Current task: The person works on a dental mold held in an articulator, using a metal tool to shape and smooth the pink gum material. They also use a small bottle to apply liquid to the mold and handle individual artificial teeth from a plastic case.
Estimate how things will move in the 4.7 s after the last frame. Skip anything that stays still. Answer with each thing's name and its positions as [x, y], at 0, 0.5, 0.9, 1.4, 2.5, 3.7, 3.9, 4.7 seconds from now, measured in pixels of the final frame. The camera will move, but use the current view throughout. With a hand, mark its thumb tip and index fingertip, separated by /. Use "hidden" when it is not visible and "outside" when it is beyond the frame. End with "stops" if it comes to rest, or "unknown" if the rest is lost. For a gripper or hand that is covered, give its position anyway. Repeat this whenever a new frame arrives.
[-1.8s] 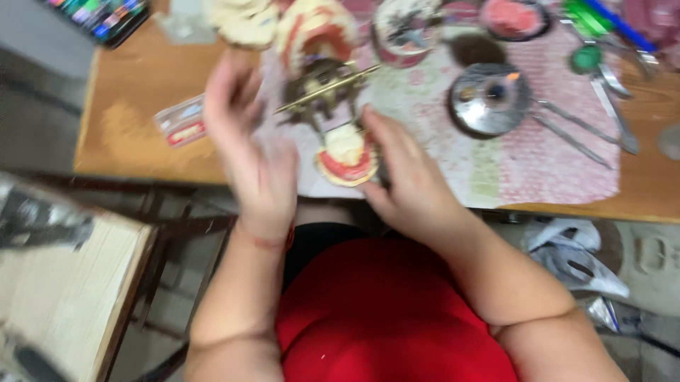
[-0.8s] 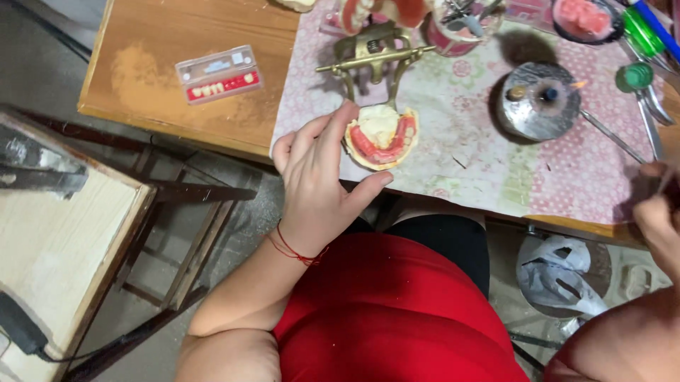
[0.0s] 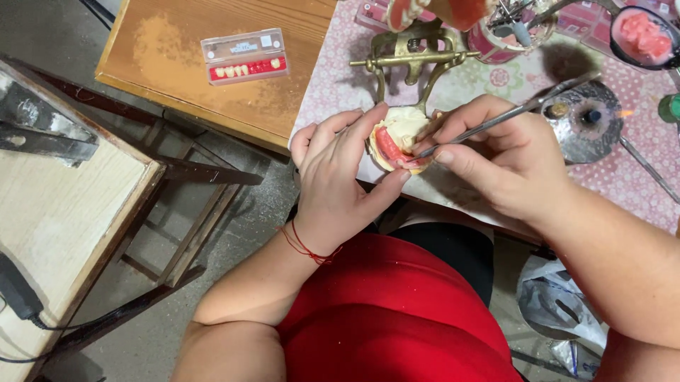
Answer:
brass articulator with denture molds: [414, 72] [415, 70] [415, 71] [415, 70] [414, 70] [422, 65] [419, 62] [431, 123]
double-ended metal wax tool: [501, 117] [500, 120] [499, 122] [503, 122] [519, 118] [497, 147] [492, 142] [539, 141]
left hand: [407, 169]/[384, 109] [408, 169]/[385, 111] [409, 169]/[387, 114] [410, 169]/[387, 116] [407, 178]/[386, 113] [457, 40]/outside [446, 20]/outside [378, 216]/[457, 55]
right hand: [441, 154]/[444, 139] [435, 155]/[437, 144] [433, 156]/[435, 145] [432, 158]/[434, 146] [441, 153]/[444, 137] [429, 172]/[460, 131] [413, 193]/[453, 138] [440, 199]/[496, 132]

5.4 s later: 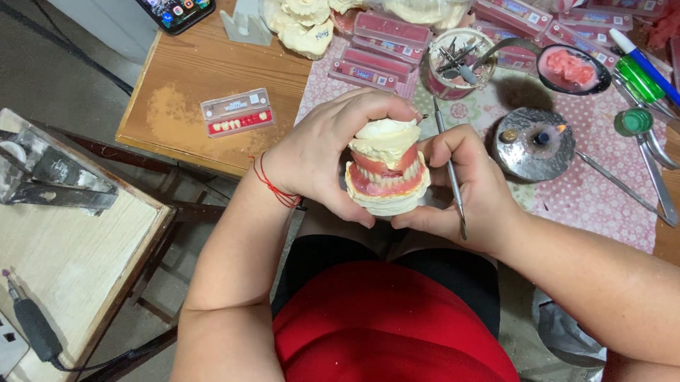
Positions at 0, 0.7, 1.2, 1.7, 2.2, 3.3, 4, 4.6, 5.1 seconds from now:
brass articulator with denture molds: [386, 161] [396, 165] [396, 164] [390, 160] [394, 156] [352, 139] [394, 136] [391, 138] [386, 142]
double-ended metal wax tool: [449, 168] [458, 167] [457, 166] [455, 163] [455, 163] [506, 151] [615, 218] [647, 216] [647, 216]
translucent plastic bottle with nozzle: hidden hidden hidden hidden hidden outside outside outside [493, 219]
left hand: [377, 226]/[406, 116] [375, 232]/[408, 122] [375, 233]/[407, 122] [381, 226]/[407, 111] [399, 218]/[409, 99] [341, 107]/[337, 50] [395, 97]/[373, 31] [382, 98]/[353, 36] [384, 95]/[344, 39]
right hand: [400, 225]/[439, 166] [400, 228]/[451, 168] [400, 228]/[449, 166] [406, 222]/[444, 158] [412, 197]/[437, 148] [486, 151]/[471, 122] [614, 224]/[630, 218] outside [464, 244]/[522, 200]

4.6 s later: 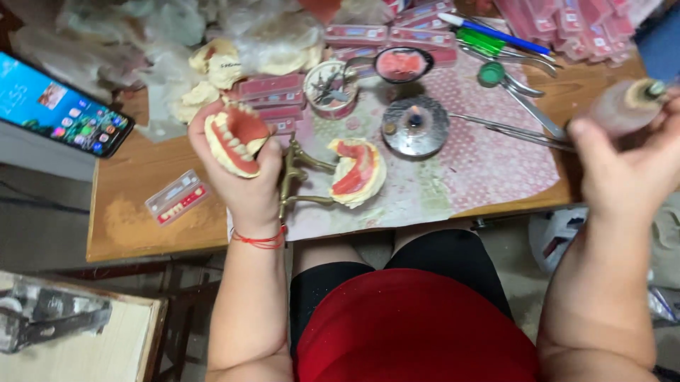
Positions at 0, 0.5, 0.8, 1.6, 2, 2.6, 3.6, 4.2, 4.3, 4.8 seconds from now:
brass articulator with denture molds: [291, 168] [286, 173] [287, 173] [288, 183] [292, 174] [304, 171] [297, 175] [299, 180] stops
double-ended metal wax tool: [537, 140] [537, 140] [537, 140] [537, 140] [537, 140] [541, 150] [496, 121] [487, 128] stops
translucent plastic bottle with nozzle: [623, 109] [416, 195] [414, 202] [613, 110] [638, 89] [614, 103] stops
left hand: [270, 140]/[220, 108] [267, 138]/[215, 113] [269, 140]/[216, 114] [270, 143]/[220, 109] [273, 141]/[222, 107] [287, 140]/[251, 109] [292, 147]/[263, 120] [293, 152]/[269, 120] stops
right hand: [580, 119]/[652, 87] [393, 227]/[421, 172] [391, 230]/[419, 179] [586, 121]/[615, 97] [619, 105]/[658, 75] [558, 163]/[562, 161] [488, 116]/[475, 110] [485, 124]/[475, 115] stops

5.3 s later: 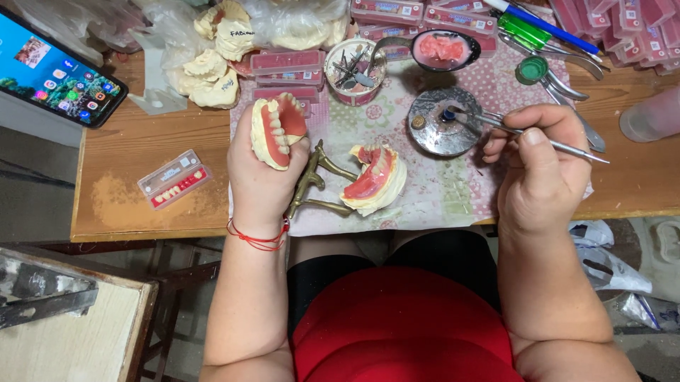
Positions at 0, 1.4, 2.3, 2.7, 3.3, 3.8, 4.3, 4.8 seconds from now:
double-ended metal wax tool: [530, 137] [529, 136] [474, 206] [480, 201] [484, 182] [474, 168] [478, 159] [489, 157]
right hand: [526, 132]/[517, 122] [527, 131]/[516, 124] [469, 212]/[461, 202] [480, 207]/[471, 200] [491, 191]/[485, 179] [473, 168]/[470, 158] [477, 159]/[479, 147] [482, 162]/[488, 141]

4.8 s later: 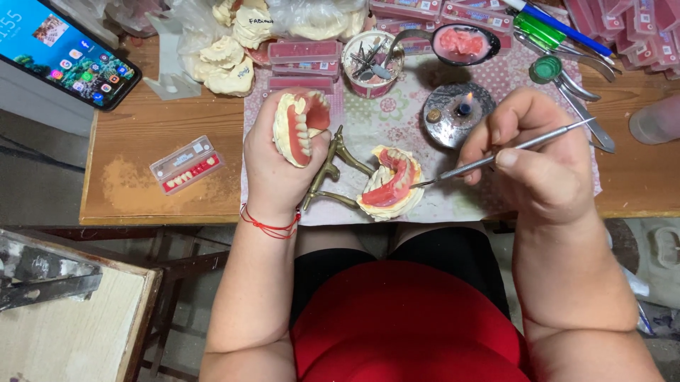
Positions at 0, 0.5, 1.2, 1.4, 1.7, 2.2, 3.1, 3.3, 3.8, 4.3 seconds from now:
double-ended metal wax tool: [503, 153] [511, 147] [592, 66] [559, 70] [546, 73] [537, 71] [542, 75] [548, 73] [548, 80] [541, 76]
right hand: [500, 156]/[505, 136] [494, 155]/[504, 136] [587, 54]/[579, 53] [572, 62]/[554, 59] [555, 66]/[541, 61] [560, 64]/[533, 62] [563, 65]/[539, 67] [570, 63]/[545, 64] [558, 73]/[546, 69] [553, 71]/[540, 67]

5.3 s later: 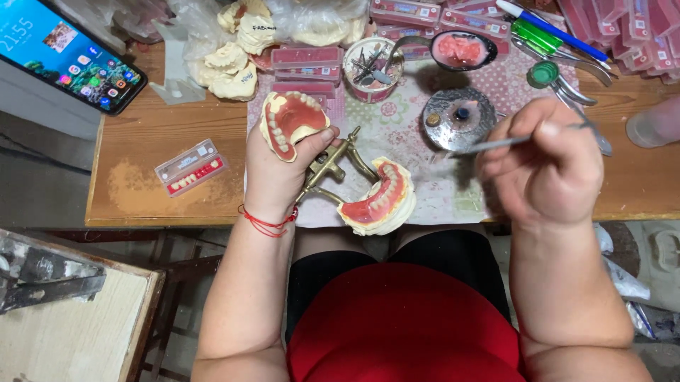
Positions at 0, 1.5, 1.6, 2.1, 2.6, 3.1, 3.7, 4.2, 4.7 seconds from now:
double-ended metal wax tool: [518, 139] [464, 181] [462, 183] [463, 172] [465, 175] [493, 151] [533, 130] stops
left hand: [335, 133]/[322, 125] [338, 139]/[319, 124] [338, 138]/[320, 128] [338, 139]/[323, 135] [339, 138]/[320, 128] [336, 137]/[321, 129] [323, 126]/[304, 111] stops
right hand: [541, 130]/[520, 133] [482, 173]/[464, 172] [480, 175]/[462, 174] [482, 166]/[467, 166] [482, 172]/[466, 170] [509, 144]/[492, 144] [534, 122]/[526, 120] [535, 124]/[526, 121] [540, 125]/[529, 123]

